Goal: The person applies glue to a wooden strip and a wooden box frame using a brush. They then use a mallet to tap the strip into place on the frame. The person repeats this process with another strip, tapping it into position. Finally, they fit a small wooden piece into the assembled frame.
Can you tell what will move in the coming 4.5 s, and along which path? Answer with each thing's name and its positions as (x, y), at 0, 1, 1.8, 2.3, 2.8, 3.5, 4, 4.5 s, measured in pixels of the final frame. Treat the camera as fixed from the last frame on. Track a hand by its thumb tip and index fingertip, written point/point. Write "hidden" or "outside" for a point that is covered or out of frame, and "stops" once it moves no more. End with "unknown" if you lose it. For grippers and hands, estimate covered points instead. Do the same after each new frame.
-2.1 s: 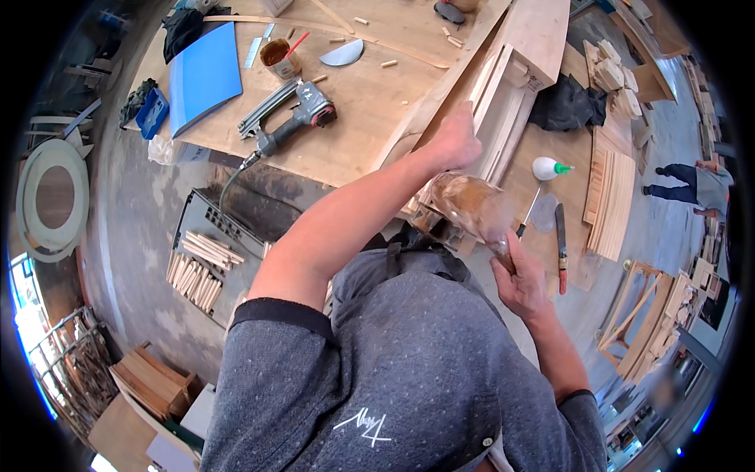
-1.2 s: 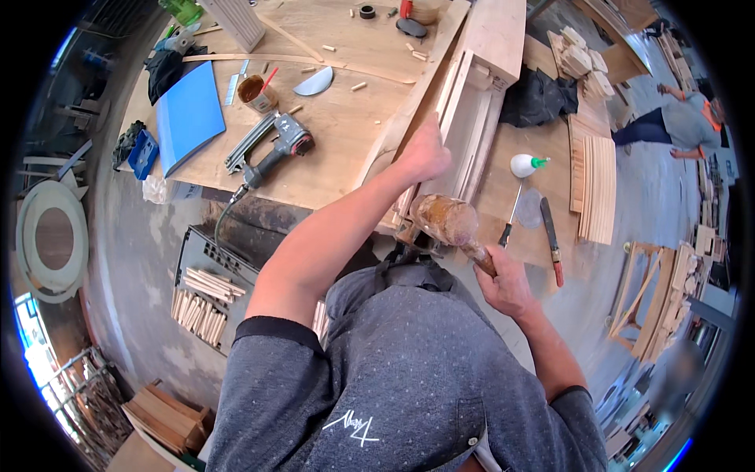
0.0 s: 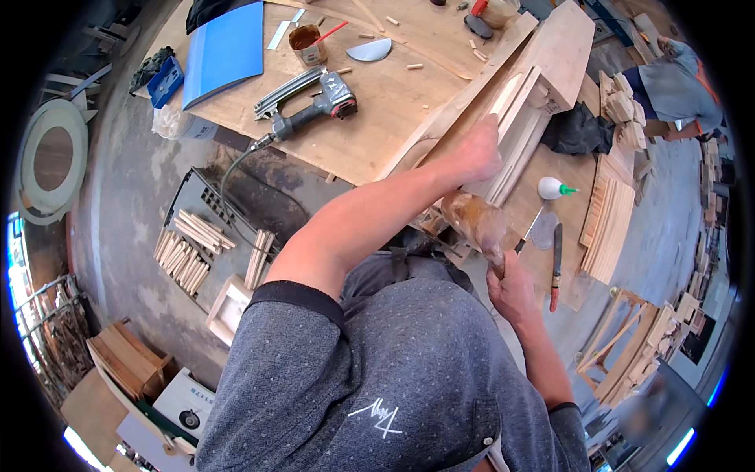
wooden mallet: (479, 224) (455, 231) (571, 131) (570, 76) (552, 80) (548, 75) (546, 73) (561, 125)
left hand: (489, 150)/(489, 126) (494, 129)/(496, 104) (507, 102)/(508, 86) (508, 103)/(510, 86) (510, 105)/(511, 88) (512, 102)/(513, 89) (512, 101)/(514, 86) (502, 116)/(500, 93)
right hand: (493, 268)/(499, 260) (475, 269)/(483, 261) (557, 171)/(570, 155) (561, 115)/(574, 101) (549, 119)/(559, 108) (548, 118)/(559, 104) (550, 115)/(561, 103) (550, 162)/(556, 154)

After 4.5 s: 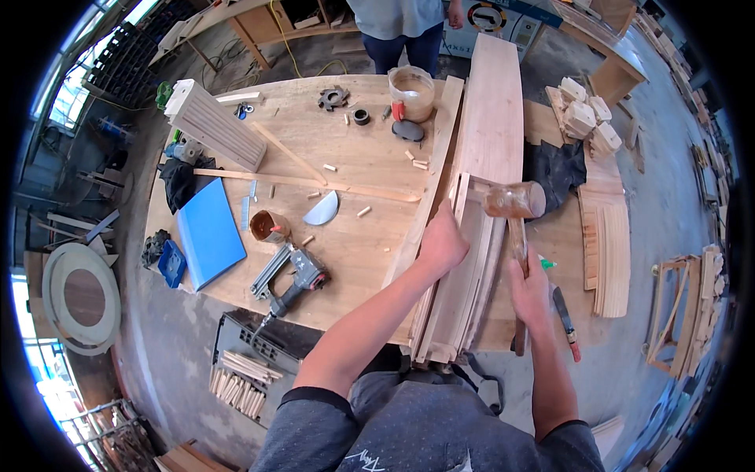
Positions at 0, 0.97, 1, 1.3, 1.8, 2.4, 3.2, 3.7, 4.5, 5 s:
wooden mallet: (516, 212) (463, 266) (462, 263) (465, 265) (422, 358) (430, 355) (520, 155) (489, 171) (480, 174) (478, 168)
open wooden box frame: (460, 271) (438, 263) (438, 261) (434, 273) (462, 267) (463, 263) (461, 270) (459, 274) stops
left hand: (456, 231)/(448, 205) (437, 242)/(427, 220) (437, 243)/(427, 221) (437, 240)/(425, 219) (446, 238)/(435, 224) (450, 239)/(438, 222) (461, 218)/(455, 200) stops
right hand: (512, 263)/(520, 244) (466, 311)/(470, 289) (465, 311)/(470, 289) (470, 317)/(474, 294) (454, 381)/(453, 350) (459, 375)/(458, 344) (516, 208)/(528, 175) (498, 217)/(507, 186) (495, 215)/(504, 186) (495, 209)/(502, 180)

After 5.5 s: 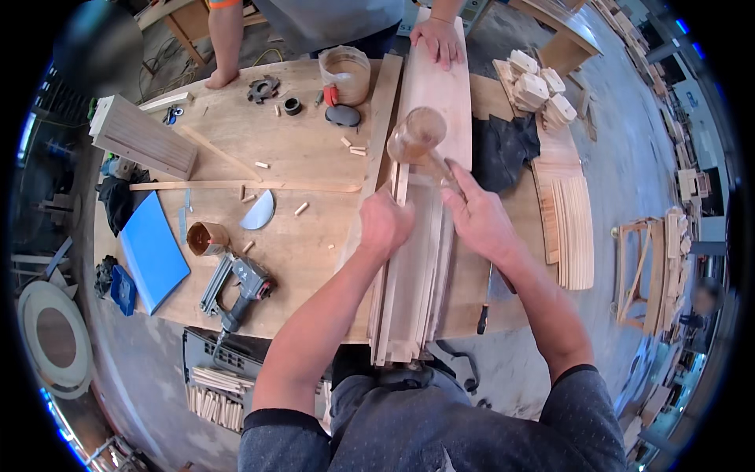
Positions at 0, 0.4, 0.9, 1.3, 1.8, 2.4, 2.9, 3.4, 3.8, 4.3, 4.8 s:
wooden mallet: (423, 144) (456, 251) (391, 301) (391, 306) (385, 313) (416, 247) (418, 229) (421, 226) (449, 168) (453, 128) (470, 112)
open wooden box frame: (412, 269) (407, 264) (367, 247) (370, 243) (370, 238) (382, 260) (398, 261) (399, 264) (411, 266) stops
left hand: (407, 202)/(396, 195) (399, 206)/(384, 204) (360, 179)/(348, 196) (379, 209)/(357, 189) (381, 207)/(360, 187) (379, 188)/(362, 169) (387, 191)/(371, 180) (387, 191)/(373, 178) (388, 226)/(379, 210) stops
right hand: (448, 195)/(454, 163) (451, 298)/(455, 275) (410, 340)/(408, 311) (413, 348)/(408, 312) (408, 347)/(398, 326) (420, 293)/(414, 273) (415, 263)/(409, 263) (420, 265)/(413, 262) (455, 223)/(464, 189) (452, 197)/(460, 151) (450, 191)/(453, 143)

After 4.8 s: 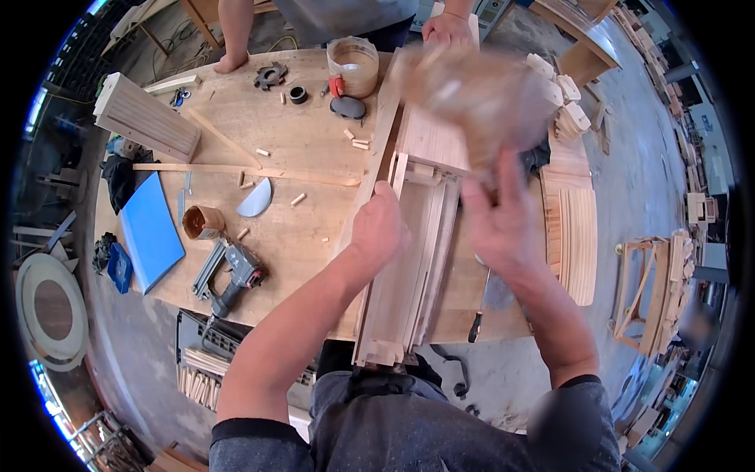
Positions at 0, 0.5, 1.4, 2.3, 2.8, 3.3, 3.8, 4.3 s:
wooden mallet: (480, 109) (461, 111) (448, 146) (450, 177) (462, 177) (459, 181) (422, 157) (420, 151)
open wooden box frame: (410, 262) (410, 261) (410, 267) (402, 273) stops
left hand: (392, 223)/(383, 203) (394, 221)/(386, 203) (399, 220)/(391, 203) (404, 214)/(396, 203) (403, 211)/(394, 193) (402, 212)/(393, 200) (405, 195)/(390, 172) (404, 194)/(397, 170)
right hand: (452, 192)/(459, 140) (449, 195)/(453, 148) (463, 200)/(473, 164) (448, 222)/(449, 203) (456, 220)/(454, 202) (459, 226)/(460, 203) (435, 206)/(444, 169) (443, 203)/(449, 159)

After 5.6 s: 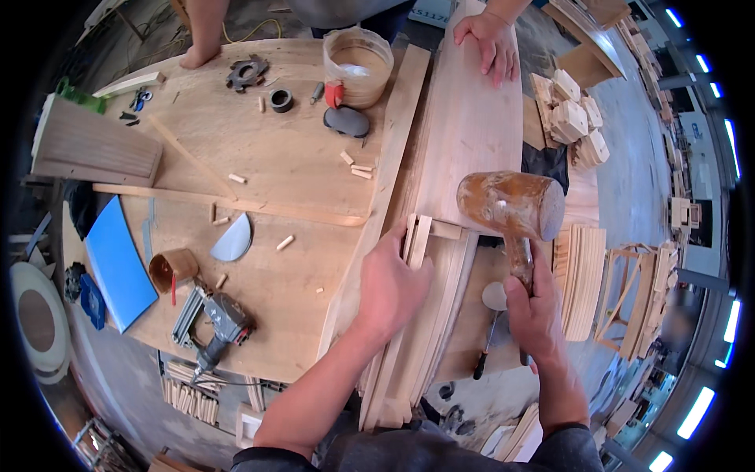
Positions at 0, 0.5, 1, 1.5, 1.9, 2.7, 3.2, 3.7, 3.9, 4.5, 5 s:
wooden mallet: (512, 215) (504, 234) (464, 217) (453, 218) (498, 328) (464, 334) stops
open wooden box frame: (413, 321) (419, 315) (414, 331) (413, 333) (414, 327) (385, 311) (382, 314) (376, 312) (369, 308) (369, 305) (341, 297)
left hand: (425, 258)/(408, 220) (424, 258)/(408, 234) (430, 249)/(418, 231) (426, 248)/(414, 228) (420, 243)/(404, 225) (378, 271)/(374, 264) (387, 275)/(381, 265) (384, 275)/(376, 268) (380, 272)/(370, 261) (377, 273)/(368, 257) (341, 270)/(330, 241)
right hand: (511, 280)/(530, 237) (497, 295)/(505, 271) (483, 292)/(488, 241) (485, 280)/(491, 227) (484, 371)/(489, 350) (452, 357)/(455, 352) (376, 411)/(356, 403) (377, 394)/(348, 402) (358, 411)/(344, 400) (356, 406)/(354, 395) (378, 417)/(378, 404)

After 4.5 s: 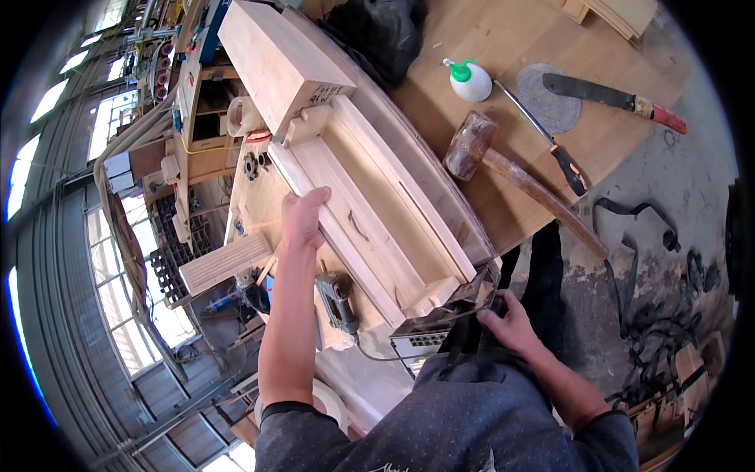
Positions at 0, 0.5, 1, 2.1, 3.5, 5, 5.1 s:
open wooden box frame: (369, 209) (344, 221) (314, 235) (400, 189) (350, 217) (379, 210) (383, 210)
left hand: (326, 189)/(327, 184) (300, 210)/(301, 199) (284, 233)/(278, 203) (387, 188)/(374, 162) (339, 242)/(331, 203) (370, 226)/(373, 194) (374, 228)/(373, 196)
right hand: (483, 312)/(487, 300) (497, 317)/(508, 300) (512, 270)/(518, 240) (439, 199)/(442, 155) (392, 245)/(375, 191) (396, 202)/(405, 160) (397, 202)/(405, 160)

